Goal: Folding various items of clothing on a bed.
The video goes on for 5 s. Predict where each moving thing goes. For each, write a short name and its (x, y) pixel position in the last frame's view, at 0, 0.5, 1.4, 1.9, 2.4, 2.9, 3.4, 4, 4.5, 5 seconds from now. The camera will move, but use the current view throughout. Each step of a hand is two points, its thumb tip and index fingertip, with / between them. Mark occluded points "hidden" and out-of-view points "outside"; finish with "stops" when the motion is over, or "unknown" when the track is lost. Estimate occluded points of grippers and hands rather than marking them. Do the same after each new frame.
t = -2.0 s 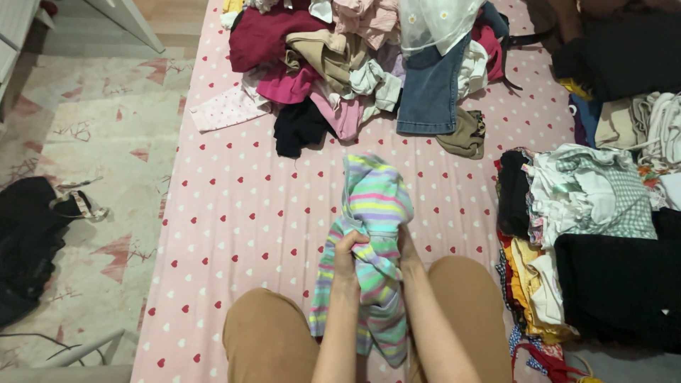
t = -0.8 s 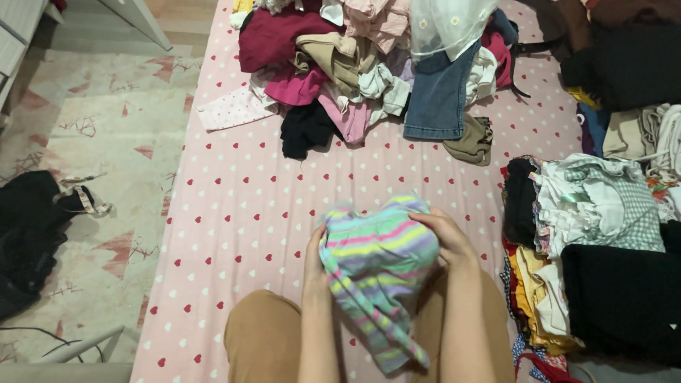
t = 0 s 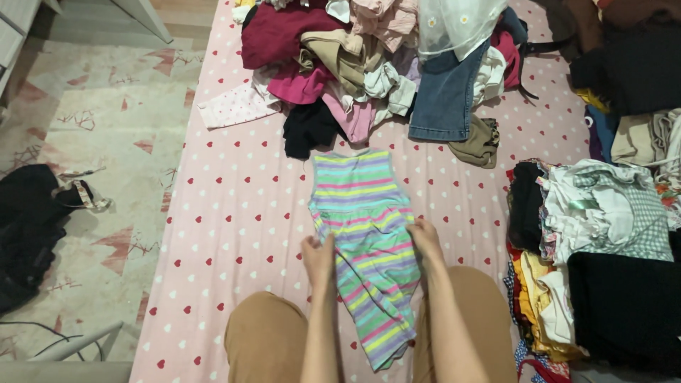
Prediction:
pastel striped sleeveless baby dress: (367, 247) (363, 241) (348, 238) (342, 238) (344, 238) (350, 239) (356, 241) (360, 233) (365, 242) (364, 243)
left hand: (332, 235)/(308, 235) (309, 246)/(314, 248) (364, 226)/(369, 229) (360, 224)/(360, 223) (378, 229)/(377, 221) (370, 235)/(375, 232) (376, 246)/(389, 246) (385, 266)/(388, 261) (353, 257)/(345, 249) (325, 260)/(316, 247)
right hand: (407, 224)/(405, 225) (416, 203)/(422, 199) (396, 224)/(391, 223) (385, 272)/(386, 260) (364, 288)/(374, 280) (377, 295)/(380, 293) (397, 231)/(395, 231) (403, 196)/(406, 190) (380, 253)/(386, 229) (342, 310)/(351, 292)

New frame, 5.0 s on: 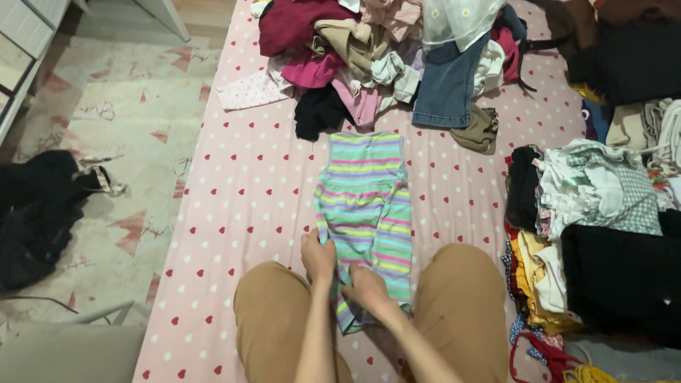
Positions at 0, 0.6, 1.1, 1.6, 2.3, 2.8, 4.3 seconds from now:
left hand: (328, 240)/(319, 228) (370, 229)/(364, 207) (338, 225)/(331, 221) (335, 236)/(330, 234) (344, 209)/(325, 203) (363, 225)/(354, 201) (346, 279)/(327, 266)
right hand: (342, 288)/(352, 272) (370, 316)/(374, 307) (379, 241)/(385, 244) (347, 189)/(354, 190) (378, 209)/(401, 191) (380, 230)/(382, 202) (397, 275)/(397, 266)

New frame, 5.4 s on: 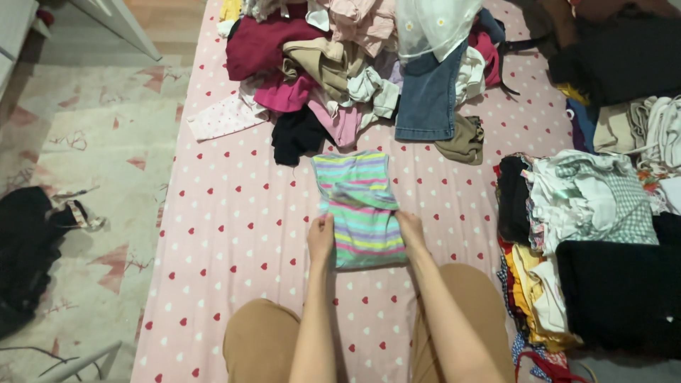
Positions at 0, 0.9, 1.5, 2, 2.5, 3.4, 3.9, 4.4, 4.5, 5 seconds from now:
pastel striped sleeveless baby dress: (360, 213) (357, 216) (355, 219) (353, 213) (350, 219) (356, 226) (360, 230) (365, 235) stops
left hand: (331, 216)/(329, 224) (316, 232)/(314, 239) (317, 207)/(322, 220) (339, 217)/(327, 197) (326, 238)/(304, 223) (314, 257)/(319, 241) (332, 257)/(334, 243) (332, 235)/(335, 233) (330, 233)/(334, 234) (327, 237)/(325, 246)
right hand: (396, 213)/(391, 216) (393, 183)/(389, 189) (392, 206)/(388, 200) (385, 213)/(388, 198) (387, 227)/(398, 213) (409, 261)/(402, 231) (393, 236)/(385, 231) (400, 228)/(399, 235) (399, 227)/(402, 226) (402, 230)/(410, 235)

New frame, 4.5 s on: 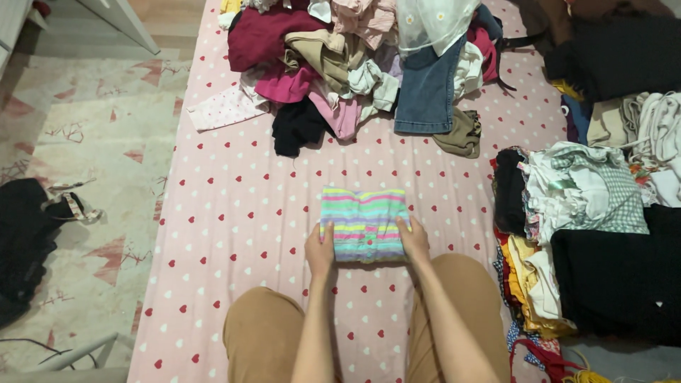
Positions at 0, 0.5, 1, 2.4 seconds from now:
left hand: (330, 222)/(334, 224) (327, 227)/(325, 236) (327, 229)/(313, 232) (352, 241)/(331, 235)
right hand: (398, 218)/(401, 217) (402, 220)/(409, 226) (400, 227)/(406, 238) (371, 255)/(360, 262)

